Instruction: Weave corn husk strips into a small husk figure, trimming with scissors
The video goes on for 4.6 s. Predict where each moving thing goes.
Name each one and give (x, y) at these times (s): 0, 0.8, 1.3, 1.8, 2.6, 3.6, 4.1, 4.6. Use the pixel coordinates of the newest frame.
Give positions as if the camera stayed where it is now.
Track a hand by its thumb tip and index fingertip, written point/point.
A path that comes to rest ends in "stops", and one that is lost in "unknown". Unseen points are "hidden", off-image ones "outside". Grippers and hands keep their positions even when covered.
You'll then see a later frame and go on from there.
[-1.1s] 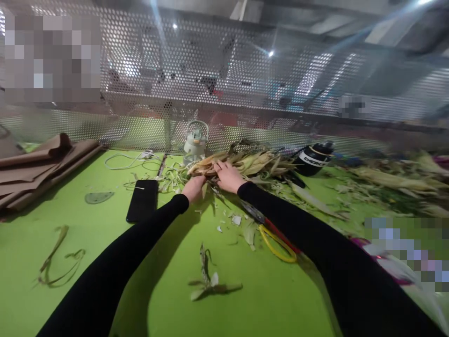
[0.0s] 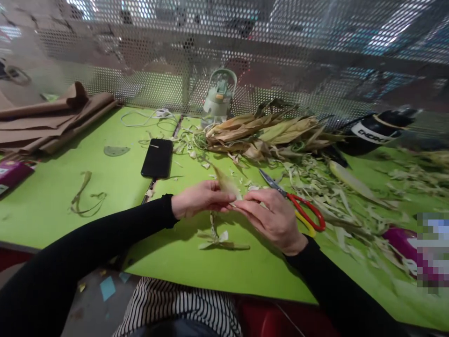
pale green corn husk strip: (224, 183) (242, 180) (242, 187) (232, 186) (232, 182) (240, 181) (273, 183) (278, 201)
left hand: (238, 198)/(236, 198) (239, 202)/(230, 193) (238, 199)/(230, 190) (235, 200)/(228, 188) (235, 204)/(231, 196) (239, 207)/(229, 201) (240, 205)/(233, 200) (243, 205)/(234, 202)
right hand: (240, 208)/(230, 206) (235, 202)/(238, 204) (237, 201)/(239, 195) (240, 203)/(243, 189) (241, 209)/(231, 208) (241, 208)/(238, 209) (243, 204)/(240, 204) (242, 205)/(242, 206)

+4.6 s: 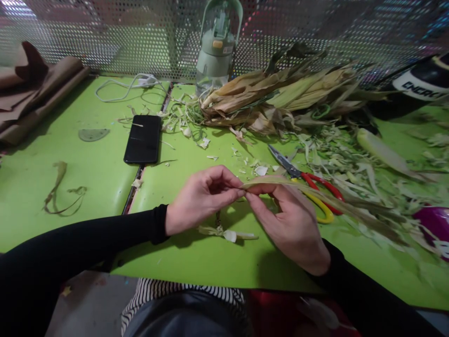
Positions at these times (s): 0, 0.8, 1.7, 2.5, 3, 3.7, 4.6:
pale green corn husk strip: (298, 187) (243, 161) (253, 165) (278, 175) (255, 163) (275, 188) (256, 217)
left hand: (249, 195)/(238, 190) (247, 191)/(235, 193) (243, 194)/(229, 196) (256, 196)/(237, 191) (252, 189)/(236, 191) (252, 197)/(236, 195) (247, 201)/(240, 199)
right hand: (248, 193)/(248, 193) (249, 197)/(246, 194) (242, 201)/(241, 202) (248, 197)/(255, 192) (250, 196)/(249, 197) (250, 198)/(252, 199) (251, 199)/(251, 187)

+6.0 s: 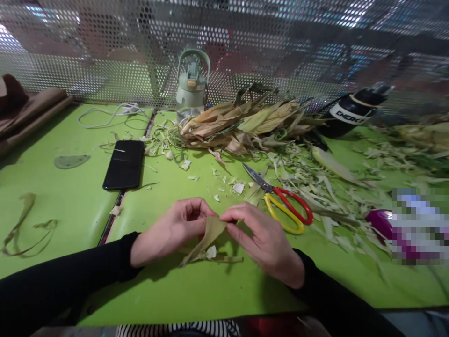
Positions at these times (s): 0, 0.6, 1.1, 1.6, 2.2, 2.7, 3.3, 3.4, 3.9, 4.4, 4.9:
pale green corn husk strip: (210, 235) (239, 225) (221, 212) (233, 222) (212, 215) (234, 222) (234, 213) (233, 215) (213, 229) (225, 206) (206, 216)
left hand: (228, 221)/(214, 223) (220, 221)/(214, 217) (221, 212)/(211, 216) (218, 218)/(212, 217) (219, 213)/(215, 210) (221, 221)/(214, 218) (222, 223)/(216, 216) (221, 224)/(215, 217) (220, 220)/(211, 219) (224, 210)/(213, 214) (219, 219)/(213, 215)
right hand: (225, 220)/(221, 222) (220, 214)/(223, 213) (222, 215)/(221, 215) (218, 215)/(222, 214) (222, 214)/(221, 213) (224, 210)/(224, 212) (219, 214)/(223, 214) (219, 215)/(223, 215) (224, 225)/(215, 224) (219, 214)/(223, 214) (217, 221)/(219, 220)

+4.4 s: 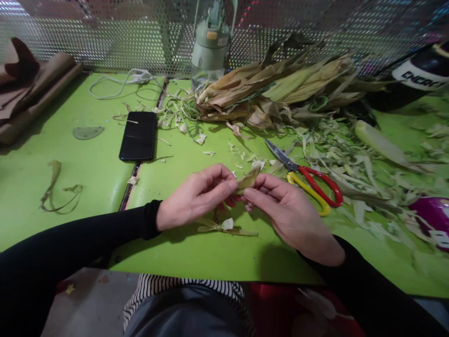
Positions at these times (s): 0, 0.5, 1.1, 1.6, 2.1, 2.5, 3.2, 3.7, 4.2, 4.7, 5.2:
pale green corn husk strip: (248, 182) (225, 191) (225, 192) (231, 192) (250, 193) (236, 192) (258, 200) (244, 200) (253, 195) (246, 176) (259, 175)
left hand: (248, 185)/(233, 189) (241, 194)/(233, 191) (235, 201)/(231, 192) (237, 194)/(233, 193) (237, 195)/(236, 184) (237, 190)/(229, 193) (235, 197)/(236, 198) (245, 191)/(235, 192) (244, 194)/(229, 193) (239, 182)/(230, 188) (255, 189)/(239, 181)
right hand: (240, 189)/(243, 190) (237, 197)/(239, 197) (236, 198)/(235, 196) (237, 195)/(237, 193) (239, 189)/(246, 190) (239, 194)/(241, 191) (243, 189)/(247, 187) (243, 189)/(245, 191) (240, 189)/(242, 190) (235, 188)/(239, 192) (249, 185)/(245, 185)

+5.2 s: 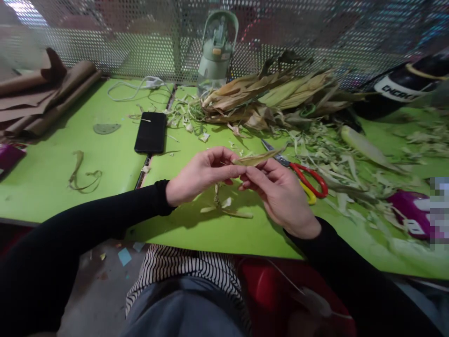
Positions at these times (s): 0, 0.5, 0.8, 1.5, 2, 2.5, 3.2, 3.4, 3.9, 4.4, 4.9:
pale green corn husk strip: (254, 160) (245, 214) (246, 249) outside (221, 309) (224, 222) (220, 165) (226, 160) (228, 165) (229, 179) (235, 167)
left hand: (250, 170)/(238, 166) (244, 219)/(239, 219) (236, 239)/(230, 247) outside/(215, 331) (208, 310)/(214, 284) (220, 229)/(229, 199) (218, 169)/(223, 151) (219, 163)/(223, 155) (224, 158)/(227, 158) (225, 169)/(233, 159) (251, 156)/(233, 166)
right hand: (246, 168)/(243, 171) (253, 221)/(250, 214) (256, 262)/(251, 250) outside (229, 336)/(229, 310) (229, 225)/(229, 223) (224, 164)/(230, 166) (228, 162)/(231, 170) (226, 170)/(231, 176) (229, 166)/(232, 167) (244, 162)/(245, 157)

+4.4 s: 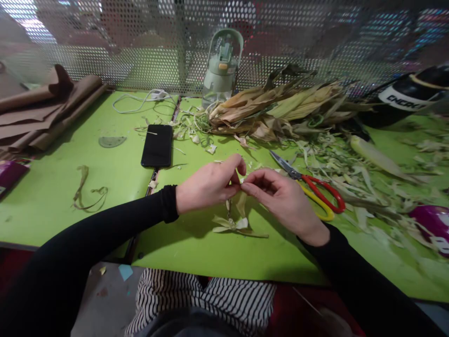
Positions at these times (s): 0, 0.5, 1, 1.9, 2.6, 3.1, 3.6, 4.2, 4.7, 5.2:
pale green corn husk strip: (241, 198) (249, 187) (246, 190) (250, 190) (252, 192) (243, 153) (237, 148) (253, 171) (243, 172) (219, 123)
scissors with red and yellow handles: (302, 178) (302, 178) (302, 178) (302, 178) (302, 178) (302, 180) (304, 181) (318, 143) (291, 153) (275, 177)
left hand: (236, 186)/(244, 176) (269, 179)/(247, 185) (266, 176)/(245, 186) (266, 182)/(252, 186) (261, 183)/(251, 189) (243, 156)/(237, 160) (235, 148)/(230, 151) (250, 168)/(245, 170) (239, 173)/(241, 171) (218, 117)/(218, 122)
right hand: (241, 184)/(244, 184) (257, 180)/(259, 175) (258, 189)/(251, 183) (256, 187)/(255, 180) (257, 186)/(254, 186) (295, 177)/(304, 183) (317, 199)/(326, 198) (257, 174)/(274, 176) (242, 179)/(260, 178) (247, 193)/(261, 177)

